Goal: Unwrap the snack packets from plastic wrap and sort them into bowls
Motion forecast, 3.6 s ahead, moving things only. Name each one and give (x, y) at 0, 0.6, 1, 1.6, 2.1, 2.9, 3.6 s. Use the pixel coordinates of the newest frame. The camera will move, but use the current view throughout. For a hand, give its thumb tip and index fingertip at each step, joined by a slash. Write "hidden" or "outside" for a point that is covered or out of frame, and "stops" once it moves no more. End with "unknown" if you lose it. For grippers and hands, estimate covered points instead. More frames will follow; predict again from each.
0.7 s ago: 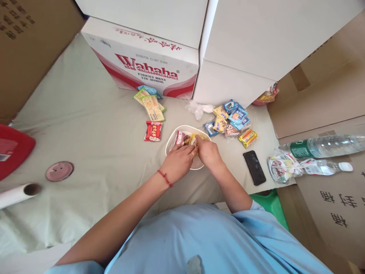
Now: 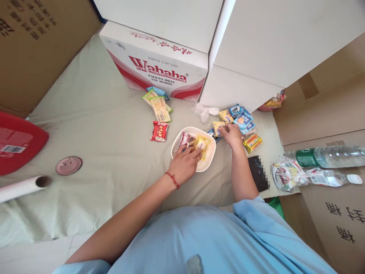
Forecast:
yellow snack packet with blue lettering: (219, 128) (210, 150) (188, 157) (194, 162) stops
dark blue cookie packet: (214, 134) (214, 134) (214, 134) (214, 134) (219, 143) (213, 148) (206, 154)
small crumpled plastic wrap: (204, 116) (204, 116) (204, 116) (204, 116) (204, 116) (204, 116) (231, 145)
left hand: (197, 158)/(202, 157) (191, 152)/(198, 149) (170, 149)/(177, 148) (188, 154)/(192, 154) (188, 154)/(192, 154) (188, 155)/(193, 151) (202, 159)/(212, 153)
right hand: (219, 127)/(222, 126) (217, 147)/(212, 140) (191, 153)/(187, 154) (222, 133)/(221, 134) (219, 140)/(221, 139) unknown

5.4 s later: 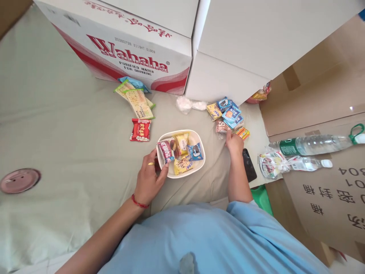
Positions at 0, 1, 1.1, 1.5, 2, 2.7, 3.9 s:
brown snack packet: (222, 127) (172, 160) (172, 161) hidden hidden hidden hidden
yellow and red snack packet: (243, 133) (243, 133) (243, 133) (241, 136) (240, 138) (186, 148) (194, 153)
left hand: (167, 163)/(158, 148) (151, 159)/(153, 144) (166, 164)/(170, 147) (182, 164)/(188, 154) (182, 164)/(188, 156) (181, 165)/(188, 156) (198, 158)/(204, 148)
right hand: (228, 129)/(226, 136) (178, 152)/(172, 150) (175, 151)/(169, 146) (248, 136)/(251, 137) (240, 131)/(246, 131) (188, 142)/(191, 127) (242, 139)/(244, 139)

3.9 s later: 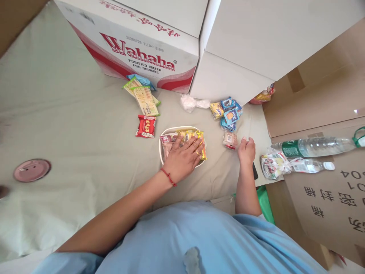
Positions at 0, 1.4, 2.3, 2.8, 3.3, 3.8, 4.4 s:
pale pink snack packet: (230, 139) (175, 141) stops
blue cracker packet: (231, 116) (231, 116) (231, 118) (242, 122) (187, 164) (190, 162) (190, 162)
blue cracker packet: (228, 125) (228, 125) (228, 125) (228, 125) (228, 125) (228, 126) (226, 135)
left hand: (201, 155)/(207, 146) (169, 162)/(173, 151) (187, 161)/(194, 147) (187, 162)/(193, 148) (180, 161)/(181, 142) (185, 164)/(192, 152) (184, 165)/(192, 153)
right hand: (245, 138)/(247, 139) (172, 132)/(170, 131) (235, 115)/(241, 116) (244, 123)/(245, 122) (191, 156)/(183, 154) (230, 130)/(231, 125) (223, 135)/(229, 132)

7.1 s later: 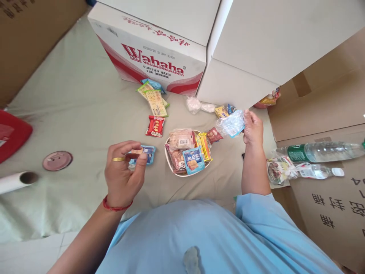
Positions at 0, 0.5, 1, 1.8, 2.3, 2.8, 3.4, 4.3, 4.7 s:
white square bowl: (188, 153) (188, 153) (188, 153) (186, 152) (215, 125) stops
light blue and white snack packet: (233, 123) (229, 125) (209, 109) (182, 119) stops
clear plastic wrap sheet: (224, 128) (218, 133) (174, 130) (139, 168) (162, 158) (177, 151) (170, 164) (183, 166) (182, 169)
red and cream snack packet: (214, 135) (211, 138) (170, 141) (144, 177) (165, 164) (178, 149) (186, 147) (198, 150) (198, 150)
dark blue cookie packet: hidden hidden (181, 160) (150, 190) (168, 178) (181, 164) (189, 162) (206, 164) (221, 151)
left hand: (144, 155)/(139, 146) (206, 148)/(202, 126) (168, 138)/(171, 136) (145, 174)/(147, 177) (165, 162)/(162, 168) (175, 162)/(163, 152) (152, 159)/(159, 171) (165, 171)/(170, 161) (165, 171)/(167, 174)
right hand: (248, 108)/(243, 117) (238, 103)/(233, 112) (212, 93)/(208, 105) (184, 183)/(180, 177) (218, 144)/(215, 142) (199, 165)/(195, 164) (195, 160)/(195, 162) (209, 169)/(204, 159) (227, 145)/(224, 148)

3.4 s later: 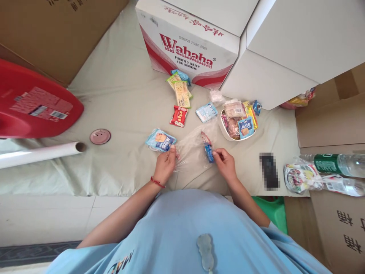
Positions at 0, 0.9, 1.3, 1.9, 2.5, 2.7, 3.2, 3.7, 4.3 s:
clear plastic wrap sheet: (192, 152) (203, 157) (201, 159) stops
red and cream snack packet: (206, 139) (217, 144) (217, 144) (218, 143) (211, 139) (199, 133) (204, 150) (218, 148) (200, 159)
dark blue cookie packet: (209, 154) (226, 158) (245, 147) (212, 142) (212, 128) (197, 116) (195, 153) (198, 155) (198, 155)
left hand: (174, 146)/(178, 159) (184, 159)/(189, 151) (184, 159)/(185, 162) (180, 169)/(190, 160) (186, 164)/(191, 153) (185, 163)/(189, 152) (184, 160)/(187, 149) stops
right hand: (213, 153)/(212, 155) (225, 164)/(221, 154) (248, 143)/(243, 145) (212, 144)/(217, 137) (208, 134)/(211, 130) (196, 123)/(197, 117) (206, 154)/(198, 150) (216, 151)/(211, 140) (206, 163)/(195, 155)

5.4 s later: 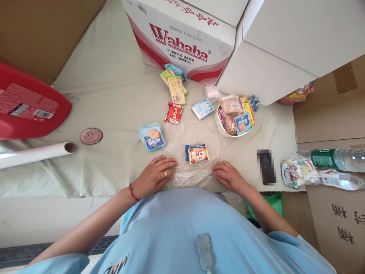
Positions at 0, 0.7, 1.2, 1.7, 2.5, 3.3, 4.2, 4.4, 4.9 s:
clear plastic wrap sheet: (195, 161) (195, 147) (193, 142) (190, 144) (189, 153) (200, 144) (188, 144) (189, 143) (236, 116)
red and cream snack packet: (198, 155) (199, 147) (203, 150) (198, 150) (193, 150) hidden (178, 144) (182, 143) (235, 113)
dark blue cookie packet: (191, 152) (192, 150) (204, 157) (203, 156) (187, 154) hidden hidden (191, 149) (236, 121)
left hand: (170, 174)/(176, 174) (189, 162)/(201, 154) (195, 154)/(204, 148) (194, 155)/(200, 152) (165, 148)/(167, 136) (195, 151)/(200, 149) (185, 149)/(182, 143) (188, 149)/(185, 144) (184, 154)/(180, 152)
right hand: (216, 176)/(212, 177) (211, 144)/(211, 145) (198, 127)/(193, 121) (194, 136)/(194, 137) (196, 158)/(188, 155) (206, 157)/(198, 152) (183, 165)/(180, 148) (197, 154)/(189, 142) (245, 111)/(240, 106)

